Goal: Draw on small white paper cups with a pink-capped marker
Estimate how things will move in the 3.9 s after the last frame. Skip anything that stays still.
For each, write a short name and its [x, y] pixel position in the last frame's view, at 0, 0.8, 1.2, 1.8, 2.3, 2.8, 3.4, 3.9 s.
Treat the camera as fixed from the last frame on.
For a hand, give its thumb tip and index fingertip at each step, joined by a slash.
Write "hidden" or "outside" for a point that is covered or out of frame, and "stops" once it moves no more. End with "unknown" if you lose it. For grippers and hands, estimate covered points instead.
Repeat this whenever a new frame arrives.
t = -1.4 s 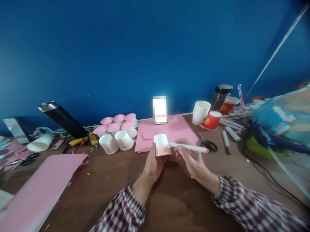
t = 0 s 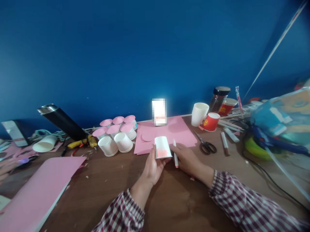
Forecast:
white marker with pink end: [175, 154] [175, 154] [179, 151] [190, 160] [191, 150] [186, 149] stops
right hand: [176, 158]/[168, 152] [176, 158]/[168, 152] [176, 155]/[170, 145] [182, 156]/[176, 146] [183, 146]/[180, 146] [177, 147]/[178, 150] [177, 147]/[178, 151] [176, 148]/[177, 152]

